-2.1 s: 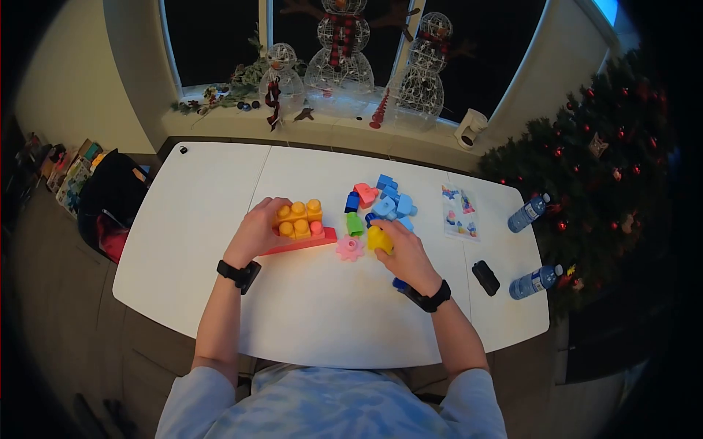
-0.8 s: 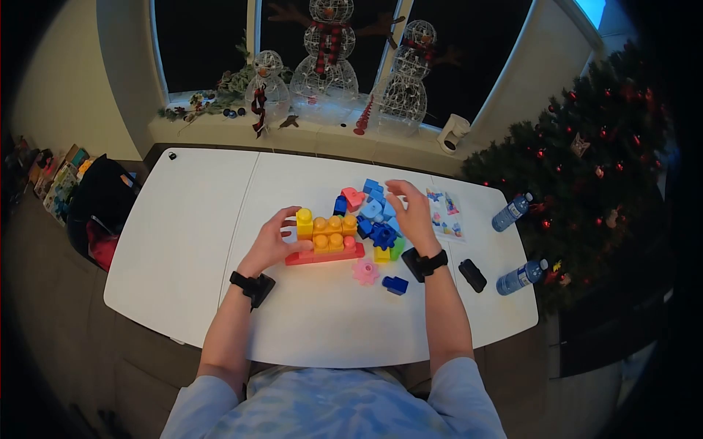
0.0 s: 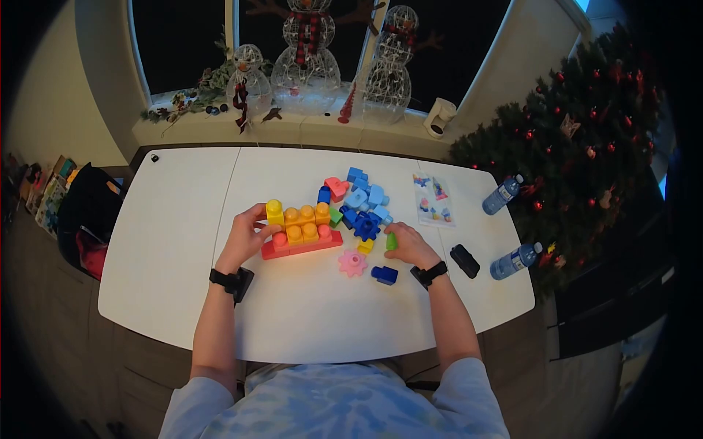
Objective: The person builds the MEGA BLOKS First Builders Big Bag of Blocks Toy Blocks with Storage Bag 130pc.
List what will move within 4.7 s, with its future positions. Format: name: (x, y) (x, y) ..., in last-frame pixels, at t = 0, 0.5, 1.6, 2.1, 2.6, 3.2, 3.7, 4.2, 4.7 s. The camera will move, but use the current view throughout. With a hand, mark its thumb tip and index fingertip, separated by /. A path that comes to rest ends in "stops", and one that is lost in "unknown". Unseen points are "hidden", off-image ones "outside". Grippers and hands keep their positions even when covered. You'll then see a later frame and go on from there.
yellow single block: (366, 246) (366, 246) (366, 246) (366, 246) (366, 246) (366, 246) (366, 246) (365, 240) (365, 211)
dark blue single block: (349, 217) (346, 211) (283, 207) stops
dark blue single block: (324, 195) (324, 195) hidden (326, 204) (353, 200) (304, 206) stops
right hand: (388, 251)/(387, 227) (347, 220)/(351, 199) (298, 216)/(294, 194) (334, 203)/(319, 200) (351, 211)/(342, 193) (310, 216)/(298, 192) (316, 208)/(310, 182) (359, 249)/(365, 230) (361, 214)/(363, 201)

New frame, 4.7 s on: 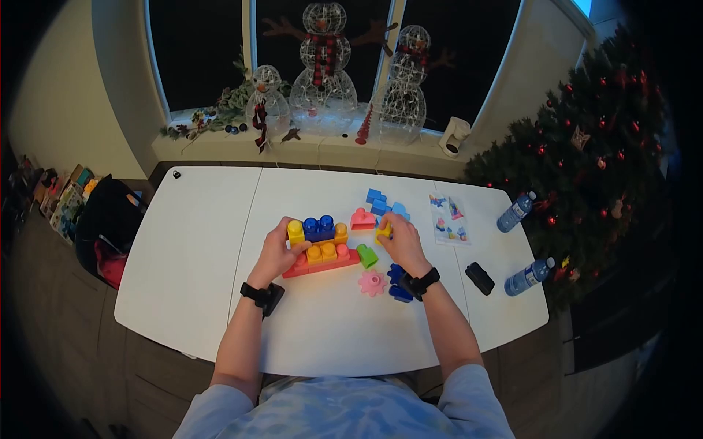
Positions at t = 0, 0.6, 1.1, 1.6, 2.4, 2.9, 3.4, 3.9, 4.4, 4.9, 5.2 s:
yellow single block: (384, 232) (342, 225) (341, 227) (340, 226) (341, 231) (341, 234) (342, 225) stops
green single block: (367, 256) (367, 256) (367, 256) (364, 204) (292, 223) stops
dark blue single block: (400, 293) (400, 293) (400, 293) (400, 293) (400, 293) (400, 293) (398, 289) (325, 213) (311, 219) stops
right hand: (380, 234)/(382, 222) (343, 228)/(338, 212) (357, 226)/(366, 209) (361, 208)/(367, 188) (297, 227)/(294, 207) (337, 218)/(345, 194) (399, 297)/(400, 279) (325, 221)/(327, 198) (316, 228)/(315, 208) (389, 225)/(391, 211) (398, 247)/(397, 236)

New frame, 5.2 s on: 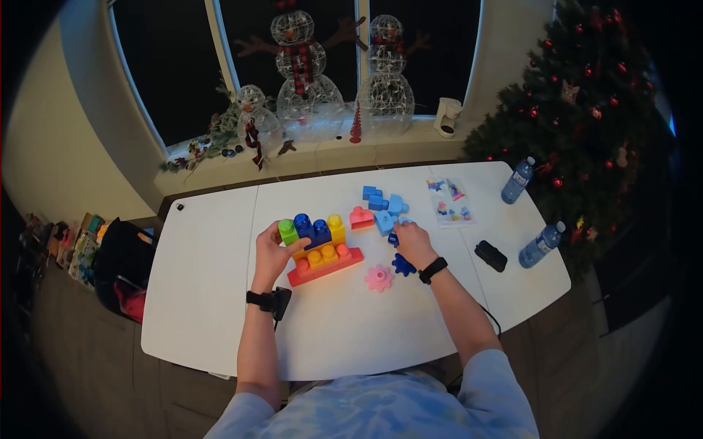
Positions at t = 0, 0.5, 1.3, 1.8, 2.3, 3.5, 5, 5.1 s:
green single block: (422, 252) (422, 252) (422, 252) (419, 241) (334, 211) (336, 217) (334, 214) (334, 221)
dark blue single block: (394, 238) (320, 211) (319, 221) (318, 219) (318, 220) (318, 219) (317, 218) (317, 224)
medium blue single block: (371, 192) (371, 192) (371, 192) (371, 192) (371, 192) (363, 209) (345, 183) (315, 200)
right hand: (400, 238)/(398, 228) (322, 221)/(319, 199) (335, 228)/(336, 202) (414, 249)/(421, 230) (338, 218)/(328, 193) (355, 226)/(352, 208) (347, 191)/(339, 166) (318, 205)/(307, 181)

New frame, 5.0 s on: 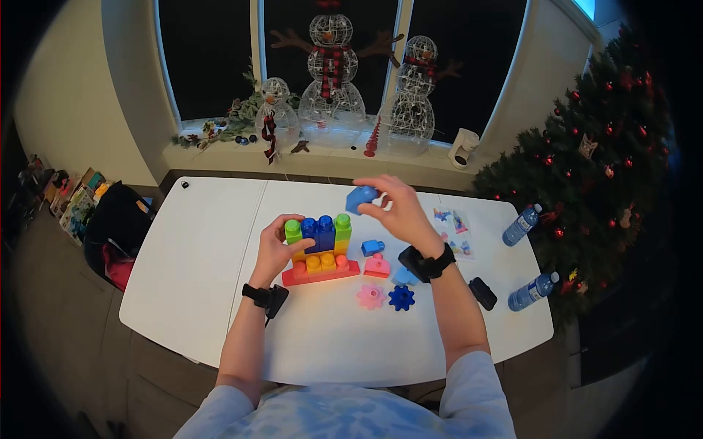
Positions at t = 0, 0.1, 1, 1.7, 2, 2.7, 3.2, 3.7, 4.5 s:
medium blue single block: (361, 199) (328, 210) (311, 219) stops
medium blue single block: (372, 248) (372, 248) (372, 248) (370, 245) (373, 197) (327, 217) stops
light blue rounded block: hidden hidden hidden hidden hidden hidden hidden (416, 256) (354, 186)
left hand: (313, 240)/(303, 218) (313, 240)/(303, 218) (315, 239)/(304, 217) (312, 234)/(303, 216) (312, 234)/(304, 215) (312, 233)/(304, 215) (314, 235)/(304, 208) (324, 229)/(314, 202) (323, 229)/(313, 204)
right hand: (362, 207)/(359, 181) (331, 215)/(324, 189) (322, 213)/(320, 186) (377, 249)/(370, 236) (378, 203)/(375, 186) (325, 216)/(320, 201) (366, 196)/(370, 164) (418, 261)/(420, 244) (360, 190)/(360, 161)

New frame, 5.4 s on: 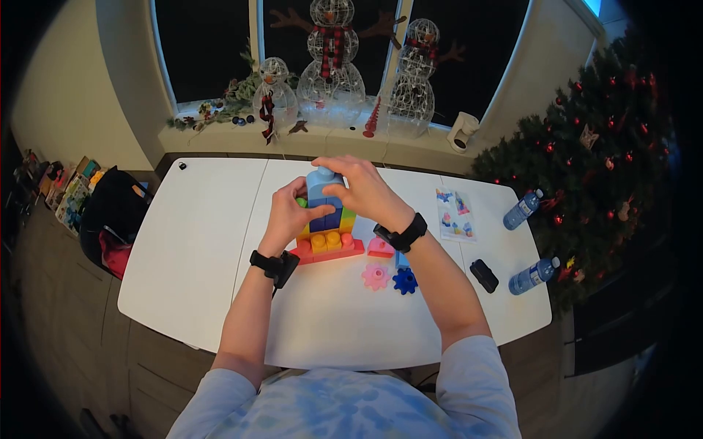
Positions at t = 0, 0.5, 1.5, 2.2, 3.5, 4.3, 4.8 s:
red and orange block base: (326, 245) (326, 245) (325, 245) (325, 245) (327, 224) stops
yellow single block: (303, 233) (303, 233) (301, 232) (301, 232) (304, 206) stops
yellow single block: (347, 223) (348, 222) (346, 221) (346, 222) (347, 201) stops
green single block: (301, 204) (300, 203) (299, 204) (299, 203) (300, 187) stops
green single block: (349, 214) (350, 203) (351, 203) (351, 205) (346, 182) stops
dark blue single block: (317, 226) (318, 226) (316, 227) (317, 226) (319, 203) stops
dark blue single block: (333, 224) (332, 224) (330, 224) (331, 224) (333, 202) stops
dark blue single block: (316, 221) (317, 220) (316, 218) (316, 217) (317, 193) stops
dark blue single block: (333, 216) (334, 215) (333, 215) (332, 214) (332, 191) stops
medium blue single block: (315, 204) (316, 203) hidden (318, 207) (315, 180) stops
medium blue single block: (333, 203) (334, 202) (336, 202) (335, 202) (332, 178) stops
light blue rounded block: (323, 183) (324, 182) (327, 182) (325, 186) (323, 161) stops
light blue single block: (432, 256) (432, 256) (372, 143) (325, 162) (324, 137) stops
light blue axle block: (402, 259) (402, 259) (402, 259) (402, 259) (413, 253) (429, 261) (405, 257)
dark blue gear wheel: (405, 280) (405, 280) (405, 280) (405, 280) (405, 280) (412, 284) (362, 255)
left hand: (331, 208)/(318, 186) (330, 209)/(319, 188) (326, 196)/(314, 172) (326, 196)/(314, 173) (318, 208)/(310, 187) (406, 292)/(414, 283) (352, 254)/(358, 240)
right hand: (327, 187)/(316, 160) (391, 184)/(389, 159) (372, 152)/(375, 121) (326, 172)/(322, 145) (405, 258)/(419, 241) (422, 272)/(426, 242) (393, 270)/(399, 235)

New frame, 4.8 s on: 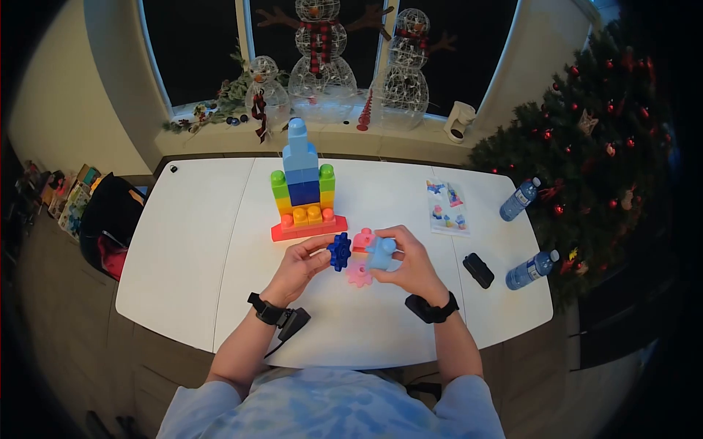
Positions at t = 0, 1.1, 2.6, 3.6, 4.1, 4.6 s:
light blue axle block: (381, 254) (307, 250) hidden (316, 254) (294, 230) (296, 210)
pink axle block: (364, 239) (362, 242) (350, 240) (359, 254) (352, 255) (352, 257)
pink gear wheel: (359, 273) (359, 273) (332, 242) (347, 262) stops
dark blue gear wheel: (339, 251) (298, 259) (318, 267) (309, 262) (285, 238) (291, 218)
left hand: (329, 251)/(336, 236) (300, 261)/(290, 256) (324, 238)/(327, 228) (310, 273)/(319, 234) (294, 249)/(286, 218) (292, 227)/(286, 197)
right hand: (372, 267)/(378, 230) (359, 250)/(359, 222) (354, 243)/(353, 231) (353, 261)/(354, 242) (360, 262)/(352, 246) (355, 265)/(353, 249)

